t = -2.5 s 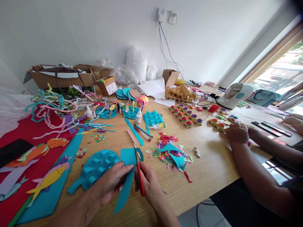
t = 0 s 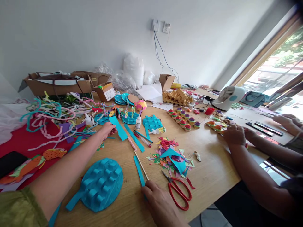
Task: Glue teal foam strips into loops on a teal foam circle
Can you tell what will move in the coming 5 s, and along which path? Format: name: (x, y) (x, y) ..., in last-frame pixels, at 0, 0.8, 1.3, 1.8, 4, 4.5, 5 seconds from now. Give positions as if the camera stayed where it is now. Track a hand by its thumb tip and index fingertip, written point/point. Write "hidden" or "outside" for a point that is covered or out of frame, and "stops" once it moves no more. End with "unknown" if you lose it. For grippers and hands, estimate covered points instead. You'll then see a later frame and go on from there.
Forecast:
narrow teal foam strip: (140, 173) (143, 176) (156, 184) (126, 154) (118, 145) stops
squarish teal looped foam mat: (152, 123) (152, 123) (152, 123) (152, 123) hidden hidden (176, 111)
left hand: (120, 126)/(119, 126) (132, 175)/(145, 166) (143, 198)/(141, 212) (121, 156)/(127, 158) unknown
right hand: (150, 199)/(142, 198) (152, 191)/(146, 199) (181, 190)/(178, 180) (174, 188)/(173, 189) unknown

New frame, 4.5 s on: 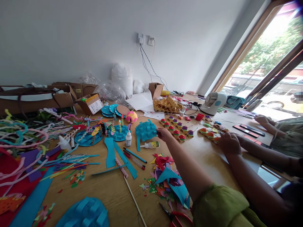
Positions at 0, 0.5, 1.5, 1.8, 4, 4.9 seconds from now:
narrow teal foam strip: (108, 170) (108, 170) (108, 170) (108, 170) (109, 170) outside
squarish teal looped foam mat: hidden (169, 128) (118, 212) (119, 215) (145, 137) (145, 137)

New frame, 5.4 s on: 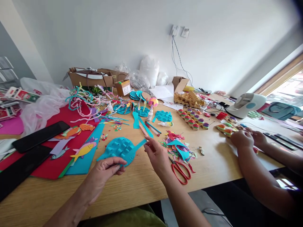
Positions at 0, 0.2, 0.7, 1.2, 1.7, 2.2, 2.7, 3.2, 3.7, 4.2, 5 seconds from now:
narrow teal foam strip: (134, 150) (132, 150) (140, 153) (135, 154) (136, 153) (137, 151) (137, 153) (137, 154) (136, 152) (134, 153) (138, 155)
left hand: (123, 165)/(126, 163) (124, 163)/(128, 162) (114, 165)/(117, 165) (112, 177)/(124, 172) (117, 176)/(127, 170) (119, 173)/(130, 168) (119, 176)/(129, 168) (120, 174)/(131, 163) (122, 172)/(131, 163) (122, 171)/(132, 161) (124, 171)/(134, 166)
right hand: (146, 146)/(143, 140) (141, 152)/(140, 153) (136, 156)/(137, 159) (132, 157)/(132, 160) (132, 157)/(133, 159) (133, 155)/(134, 157) (131, 160)/(131, 160) (132, 163)/(132, 164) (135, 157)/(135, 160) (134, 157)/(133, 160) (141, 151)/(141, 153)

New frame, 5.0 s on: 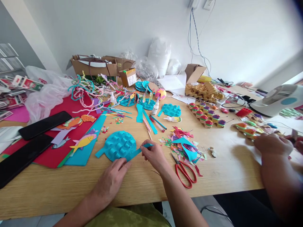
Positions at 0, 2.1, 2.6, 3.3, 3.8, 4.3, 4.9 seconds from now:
narrow teal foam strip: (138, 151) (85, 158) (87, 157) (129, 190) stops
glue bottle with yellow label: (174, 119) (177, 119) (158, 147) (146, 148) (138, 149) stops
left hand: (121, 167)/(132, 162) (91, 160)/(99, 159) (99, 166)/(102, 165) (114, 172)/(127, 167) stops
right hand: (141, 147)/(141, 149) (174, 123)/(175, 117) (154, 151)/(157, 144) (141, 150)/(144, 147) (130, 153)/(136, 151) (129, 152)/(134, 151) (128, 152)/(134, 153)

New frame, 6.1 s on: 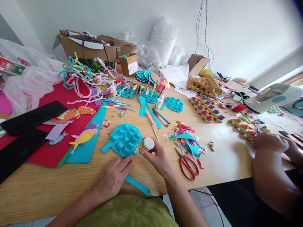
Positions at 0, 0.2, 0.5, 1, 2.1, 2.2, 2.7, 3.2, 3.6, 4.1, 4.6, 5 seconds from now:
narrow teal foam strip: (138, 185) (138, 185) (137, 185) (138, 184) (137, 184) (137, 183) (136, 179) (133, 173) stops
glue bottle with yellow label: (145, 145) (146, 145) (144, 146) (144, 146) (149, 145) (148, 145) (142, 139) (140, 133) (139, 134) (138, 137) stops
teal foam circle with loops: (125, 140) (125, 140) (125, 140) (125, 140) (125, 140) (125, 140) (126, 136) (126, 132) stops
left hand: (121, 169)/(133, 162) (121, 169)/(133, 162) (121, 169)/(133, 162) (122, 168)/(133, 162) (122, 167)/(133, 162) (121, 167)/(133, 161) (124, 163)/(133, 158) (122, 158)/(129, 153) stops
right hand: (139, 151)/(141, 146) (139, 150)/(142, 146) (137, 151)/(141, 150) (138, 150)/(142, 150) (141, 150)/(144, 144) (141, 150)/(142, 144) (135, 145)/(139, 140) (133, 140)/(136, 134) (131, 141)/(136, 136) (130, 143)/(137, 140) stops

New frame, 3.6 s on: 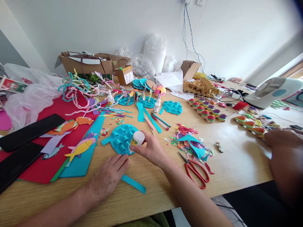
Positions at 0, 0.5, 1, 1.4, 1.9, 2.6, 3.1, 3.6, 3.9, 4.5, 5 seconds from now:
glue bottle with yellow label: (137, 139) (136, 142) (134, 143) (133, 142) (133, 142) (133, 142) (133, 141) (135, 140) (133, 143) (142, 134) (141, 136)
right hand: (129, 147)/(134, 141) (128, 149)/(135, 146) (126, 149)/(134, 147) (125, 149)/(133, 147) (126, 149)/(133, 147) (127, 151)/(133, 146) (127, 151)/(133, 146) (127, 150)/(133, 145) (126, 151)/(132, 146) (134, 143)/(140, 140) (135, 144)/(140, 139)

